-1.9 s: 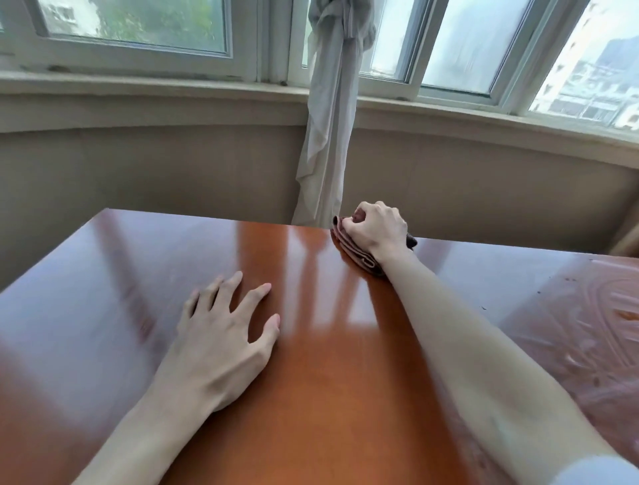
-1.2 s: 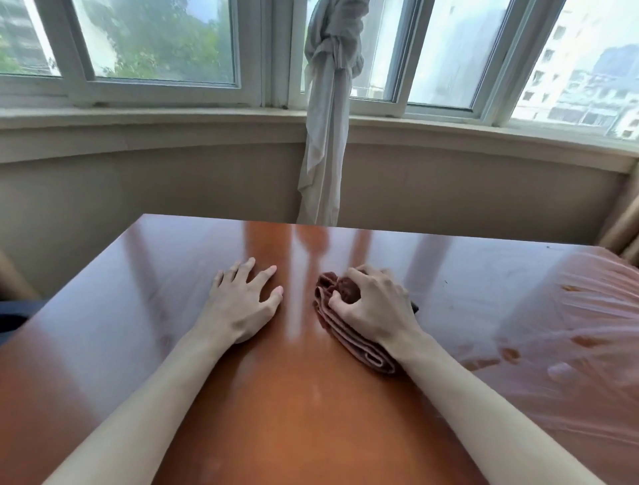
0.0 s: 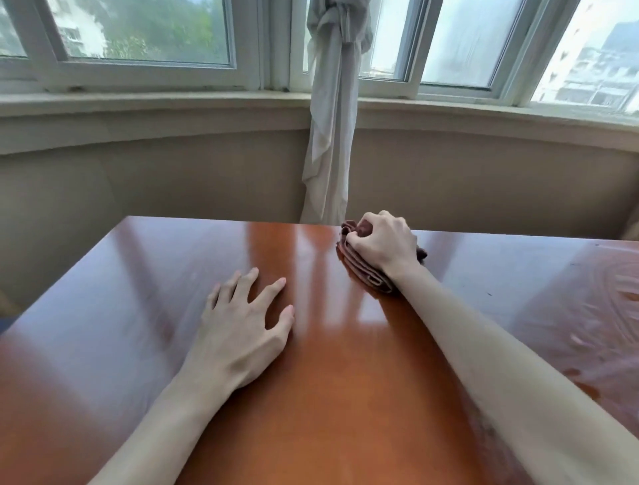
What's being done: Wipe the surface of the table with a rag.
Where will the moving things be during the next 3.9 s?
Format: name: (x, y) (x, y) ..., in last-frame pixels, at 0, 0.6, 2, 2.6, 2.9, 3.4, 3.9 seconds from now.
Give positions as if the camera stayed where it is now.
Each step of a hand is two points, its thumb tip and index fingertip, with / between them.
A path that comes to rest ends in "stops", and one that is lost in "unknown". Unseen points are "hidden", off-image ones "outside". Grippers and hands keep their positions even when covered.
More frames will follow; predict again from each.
brown rag: (375, 257) (316, 425) (324, 282) (383, 251) (373, 276) (361, 335) (365, 289)
left hand: (288, 305)/(282, 274) (265, 300)/(265, 273) (224, 303)/(216, 277) (268, 314)/(258, 280) (269, 313)/(257, 282) (266, 317)/(257, 284) (268, 312)/(259, 282)
right hand: (352, 236)/(359, 236) (273, 397)/(279, 377) (295, 261)/(308, 260) (359, 230)/(367, 235) (344, 252)/(358, 254) (325, 310)/(339, 304) (335, 264)/(349, 267)

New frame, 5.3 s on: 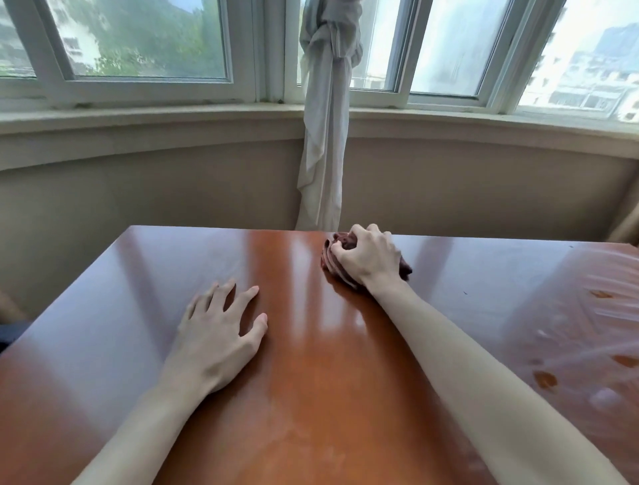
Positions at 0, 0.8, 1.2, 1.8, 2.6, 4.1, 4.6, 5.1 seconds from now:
brown rag: (362, 260) (336, 352) (330, 242) (358, 256) (346, 310) (310, 243) (313, 335) (337, 241)
right hand: (338, 244)/(352, 249) (300, 346)/(322, 323) (304, 230)/(321, 232) (343, 226)/(351, 232) (318, 297)/(328, 279) (276, 239)/(297, 232) (274, 332)/(286, 315) (311, 236)/(323, 234)

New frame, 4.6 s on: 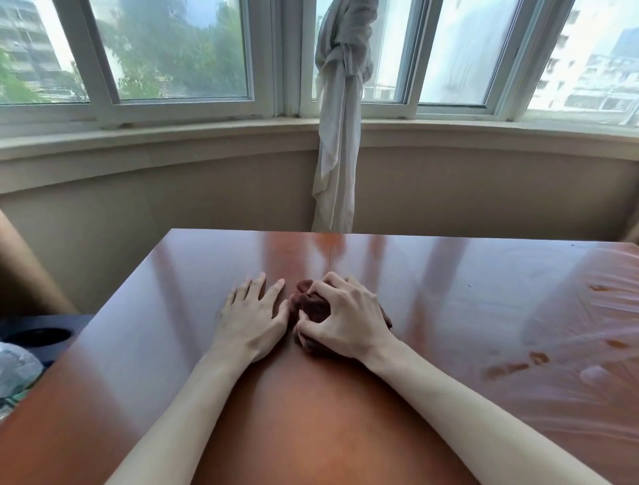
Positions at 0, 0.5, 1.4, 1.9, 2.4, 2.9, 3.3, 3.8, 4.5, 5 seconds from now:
brown rag: (334, 318) (353, 242) (287, 248) (261, 334) (292, 235) (357, 330) (377, 236) (386, 362) (310, 232) (378, 359)
left hand: (287, 299)/(281, 278) (290, 296)/(282, 272) (221, 289)/(208, 269) (211, 276)/(204, 266) (174, 301)/(172, 280) (280, 294)/(274, 272) (296, 297)/(290, 272) (297, 300)/(289, 276) (296, 292)/(291, 267) (295, 297)/(288, 274)
right hand: (301, 315)/(310, 302) (329, 237)/(340, 235) (263, 242)/(273, 237) (225, 342)/(239, 325) (269, 227)/(283, 226) (331, 330)/(341, 314) (355, 227)/(364, 229) (353, 358)/(361, 344) (288, 225)/(298, 227) (352, 358)/(357, 346)

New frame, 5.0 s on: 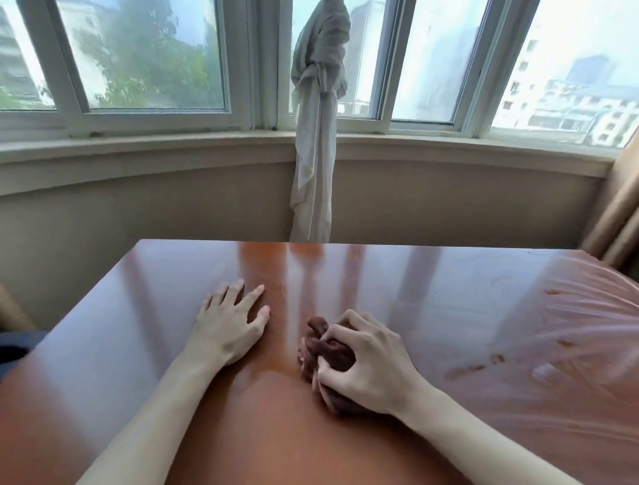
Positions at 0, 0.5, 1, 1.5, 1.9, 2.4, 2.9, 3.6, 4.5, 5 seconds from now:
brown rag: (344, 365) (346, 256) outside outside outside outside outside outside outside (442, 425)
left hand: (266, 307)/(260, 284) (264, 305)/(260, 282) outside/(282, 416) outside/(248, 465) outside/(249, 463) outside/(249, 465) outside/(249, 463) outside/(256, 483) outside outside
right hand: (319, 365)/(325, 353) (325, 249)/(333, 248) outside outside/(341, 479) (341, 483)/(354, 442) outside outside/(395, 445) outside/(390, 459) outside (413, 385)/(429, 387)

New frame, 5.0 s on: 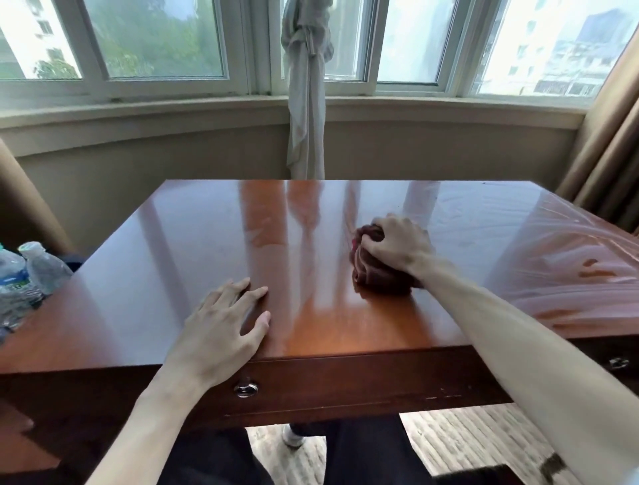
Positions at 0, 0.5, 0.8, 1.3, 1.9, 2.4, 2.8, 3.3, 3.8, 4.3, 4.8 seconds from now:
brown rag: (382, 262) (369, 300) (369, 304) (358, 312) (355, 313) (360, 269) (342, 212) (337, 186) (324, 235) (282, 183) (334, 214)
left hand: (266, 314)/(266, 288) (265, 313)/(265, 287) (266, 311)/(265, 287) (266, 312)/(265, 285) (268, 313)/(267, 287) (276, 301)/(270, 281) (289, 215)/(282, 205) (281, 207)/(275, 198) stops
right hand: (363, 238)/(375, 242) (341, 291)/(348, 274) (339, 298)/(344, 281) (329, 307)/(334, 292) (323, 310)/(331, 294) (331, 260)/(338, 251) (319, 203)/(325, 199) (320, 179)/(325, 180) (301, 228)/(307, 225) (266, 177)/(273, 180) (314, 209)/(319, 208)

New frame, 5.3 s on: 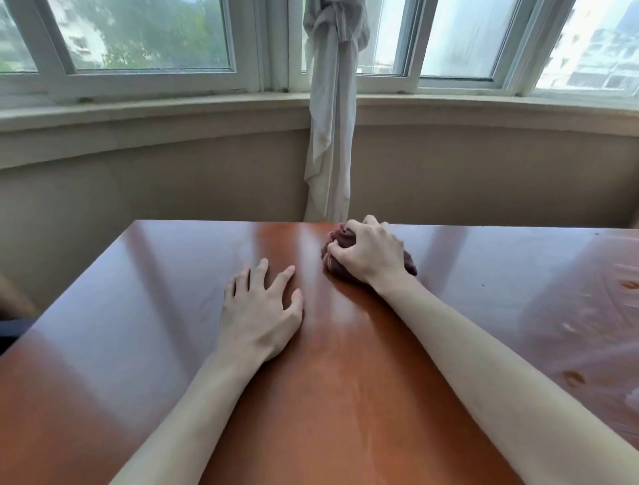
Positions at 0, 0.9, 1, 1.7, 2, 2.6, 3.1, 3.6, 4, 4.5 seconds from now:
brown rag: (363, 255) (397, 369) (407, 412) (395, 240) (418, 392) (397, 228) (426, 355) (401, 234) (414, 288) (423, 293)
left hand: (297, 290)/(290, 264) (296, 292)/(288, 267) (294, 292)/(287, 267) (297, 287)/(289, 263) (297, 292)/(288, 268) (301, 288)/(289, 263) (319, 287)/(307, 261) (327, 300)/(314, 271) stops
right hand: (330, 243)/(341, 237) (362, 368)/(367, 348) (371, 411)/(372, 385) (368, 230)/(378, 228) (380, 386)/(387, 367) (373, 215)/(382, 218) (381, 339)/(393, 329) (374, 220)/(383, 221) (381, 274)/(385, 264) (388, 277)/(392, 264)

